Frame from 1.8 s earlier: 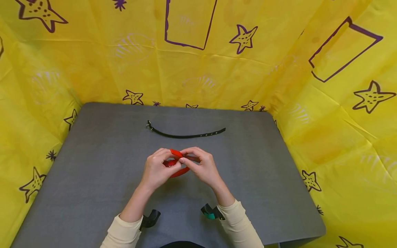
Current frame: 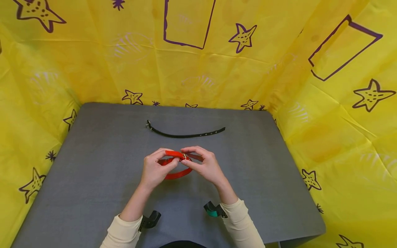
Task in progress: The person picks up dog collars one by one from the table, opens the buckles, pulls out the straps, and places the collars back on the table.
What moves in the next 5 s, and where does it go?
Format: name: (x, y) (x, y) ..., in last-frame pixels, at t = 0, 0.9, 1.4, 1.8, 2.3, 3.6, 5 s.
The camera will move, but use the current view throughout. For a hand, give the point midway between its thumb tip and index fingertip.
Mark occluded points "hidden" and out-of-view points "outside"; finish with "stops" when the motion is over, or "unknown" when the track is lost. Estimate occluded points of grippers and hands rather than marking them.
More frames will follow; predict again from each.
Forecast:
red dog collar: (177, 165) (177, 166) (176, 166) (175, 165) (176, 167) (181, 169) (182, 157)
left hand: (175, 158) (171, 158) (169, 156) (163, 153) (165, 153) (167, 161) (136, 149)
right hand: (180, 158) (182, 161) (183, 161) (187, 159) (184, 162) (188, 162) (219, 148)

